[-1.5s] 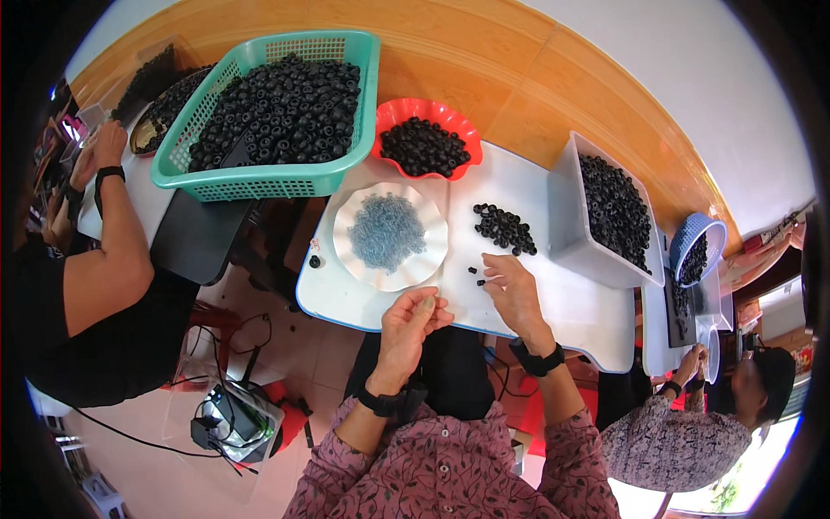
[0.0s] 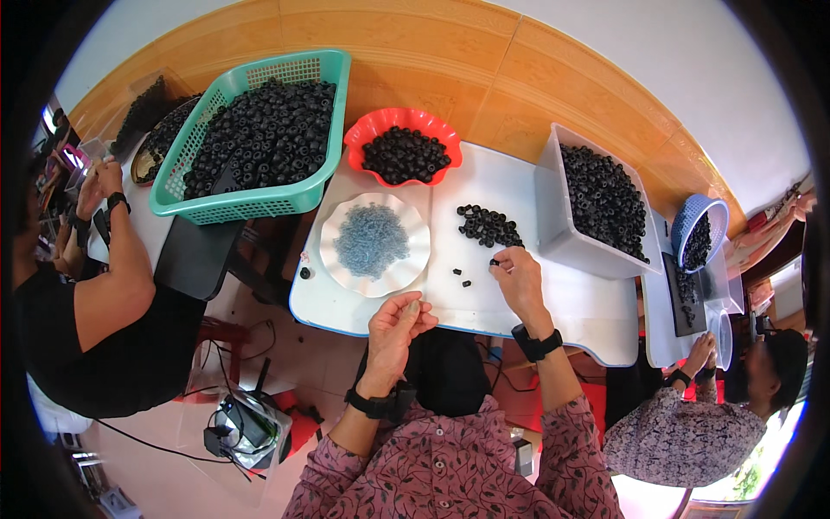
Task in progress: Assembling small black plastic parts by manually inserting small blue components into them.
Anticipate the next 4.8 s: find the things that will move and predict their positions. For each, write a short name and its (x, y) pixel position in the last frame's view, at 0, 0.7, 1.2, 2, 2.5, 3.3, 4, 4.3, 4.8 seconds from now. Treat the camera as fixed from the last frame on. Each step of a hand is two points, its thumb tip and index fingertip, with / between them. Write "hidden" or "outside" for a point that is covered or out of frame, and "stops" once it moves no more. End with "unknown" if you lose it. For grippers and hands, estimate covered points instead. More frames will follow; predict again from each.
black plastic barrel housing: (494, 262) (435, 321) (419, 313) (415, 310) (414, 309) (410, 307) (412, 305) (415, 304) (419, 304)
tiny blue spring: hidden hidden hidden hidden hidden hidden (431, 282) (433, 294) (423, 303)
left hand: (414, 303)/(420, 295) (428, 320)/(435, 309) (408, 309)/(422, 300) (402, 307)/(415, 299) (403, 306)/(418, 300) (399, 305)/(413, 297) (401, 304)/(413, 296) stops
right hand: (495, 269)/(500, 259) (453, 323)/(456, 301) (450, 297)/(448, 289) (410, 261)/(414, 259) (430, 265)/(431, 262) (409, 264)/(411, 264) (437, 282)/(433, 279) (439, 293)/(433, 291) (433, 304)/(428, 301)

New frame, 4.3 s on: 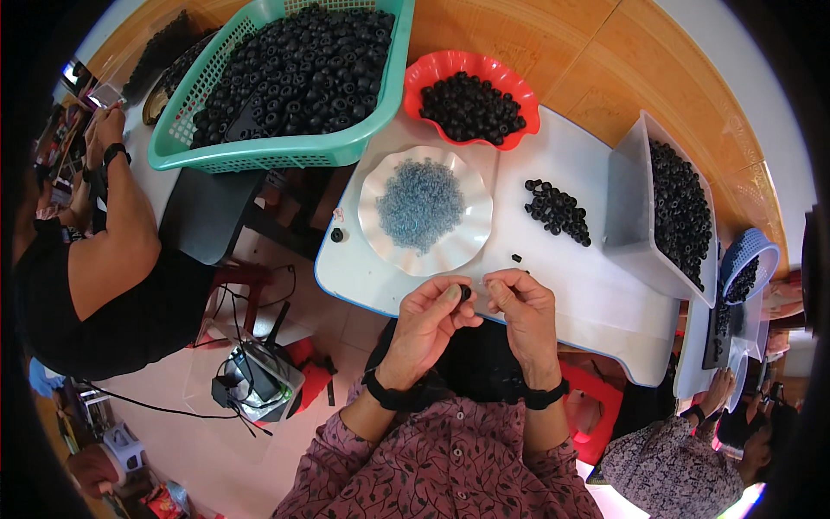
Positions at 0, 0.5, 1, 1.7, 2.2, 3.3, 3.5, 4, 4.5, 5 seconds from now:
black plastic barrel housing: (464, 292) (468, 293) (474, 304) (474, 298) (469, 294) (479, 301) (480, 301) stops
small black plastic plunger: (527, 271) (527, 271) (527, 271) (527, 271) (524, 277) (497, 306) stops
tiny blue spring: (486, 283) (474, 293) (474, 295) (476, 298) (470, 294) (480, 301) (482, 301) hidden hidden hidden
left hand: (452, 289)/(466, 280) (457, 291)/(471, 282) (462, 300)/(476, 291) (464, 293)/(480, 287) (457, 291)/(473, 280) (466, 300)/(481, 284) stops
right hand: (493, 284)/(487, 280) (485, 296)/(480, 291) (486, 305)/(486, 300) (530, 280)/(528, 269) (528, 283)/(527, 271) (498, 314)/(502, 301) (497, 313)/(500, 300) (495, 310)/(498, 300) (490, 312)/(496, 300) (497, 311)/(501, 300)

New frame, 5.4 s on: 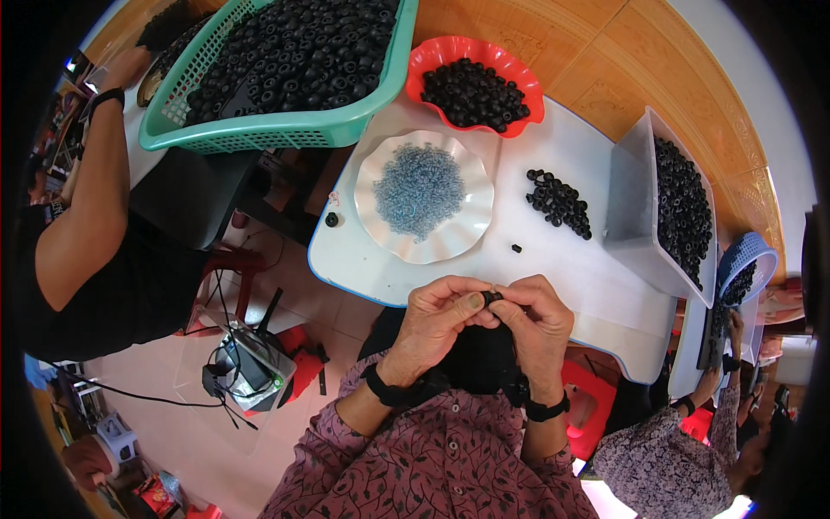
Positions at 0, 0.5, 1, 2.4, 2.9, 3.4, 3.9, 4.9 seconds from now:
left hand: (475, 298)/(487, 285) (473, 296)/(483, 283) (473, 304)/(484, 294) (477, 309)/(486, 296) (472, 304)/(482, 291) (471, 303)/(486, 292) (471, 298)/(488, 290) (481, 314)/(486, 296)
right hand: (496, 305)/(501, 288) (495, 303)/(502, 293) (494, 309)/(502, 303) (497, 313)/(503, 306) (494, 312)/(495, 302) (498, 310)/(501, 305) (496, 309)/(500, 304) (487, 319)/(493, 310)

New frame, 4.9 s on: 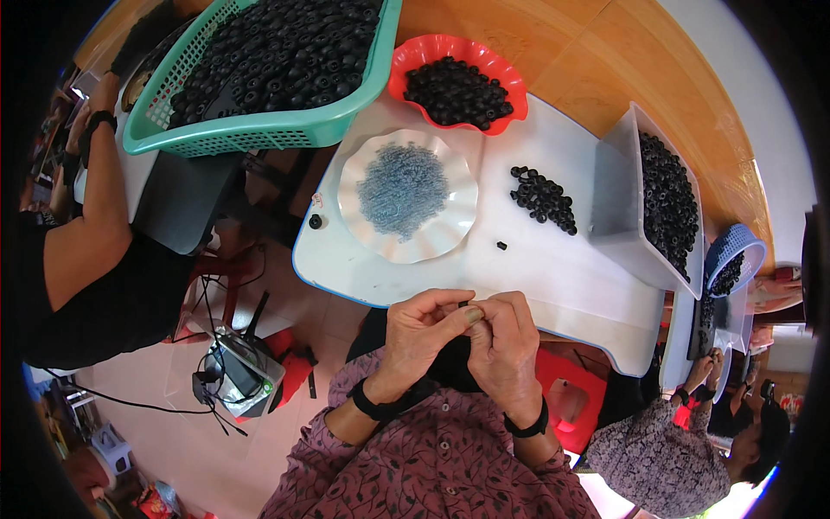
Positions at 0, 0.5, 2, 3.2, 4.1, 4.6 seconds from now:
black plastic barrel housing: hidden hidden hidden (539, 226) (523, 259) (478, 294)
left hand: (468, 312)/(473, 294) (463, 310)/(471, 294) (451, 280)/(464, 273) unknown
right hand: (475, 317)/(480, 308) (484, 317)/(493, 296) (494, 230)/(493, 226) (546, 234)/(541, 213) (521, 267)/(530, 256) (477, 303)/(484, 285)

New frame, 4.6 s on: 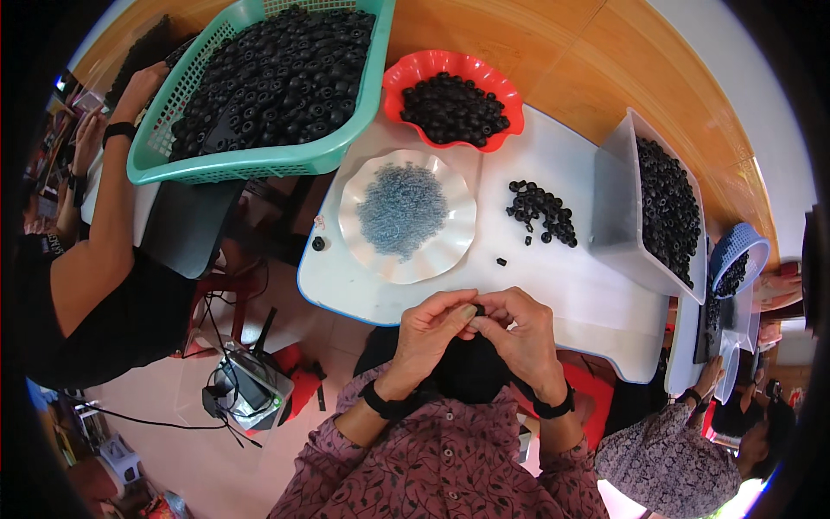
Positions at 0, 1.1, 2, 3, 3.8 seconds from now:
black plastic barrel housing: (479, 310) (403, 298) (443, 305) (459, 311) (460, 309)
left hand: (467, 311)/(474, 292) (389, 300)/(403, 282) (428, 301)/(444, 289) (442, 306)/(458, 294) (445, 305)/(463, 296)
right hand: (477, 319)/(484, 301) (424, 273)/(415, 261) (468, 296)/(462, 289) (471, 314)/(467, 300) (508, 271)/(508, 258)

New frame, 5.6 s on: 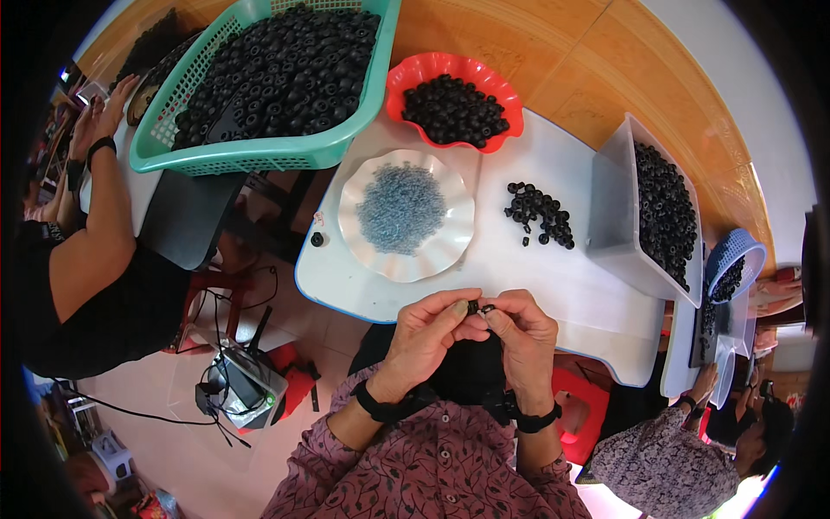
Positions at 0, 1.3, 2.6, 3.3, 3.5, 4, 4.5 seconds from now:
left hand: (459, 304)/(477, 292) (458, 313)/(471, 296) (458, 317)/(468, 298) (460, 322)/(472, 314) (471, 327)/(476, 316) stops
right hand: (489, 315)/(492, 304) (482, 321)/(487, 309) (478, 322)/(486, 310) (475, 334)/(484, 325) (473, 336)/(483, 325) (484, 323)/(487, 306) (451, 311)/(465, 301)

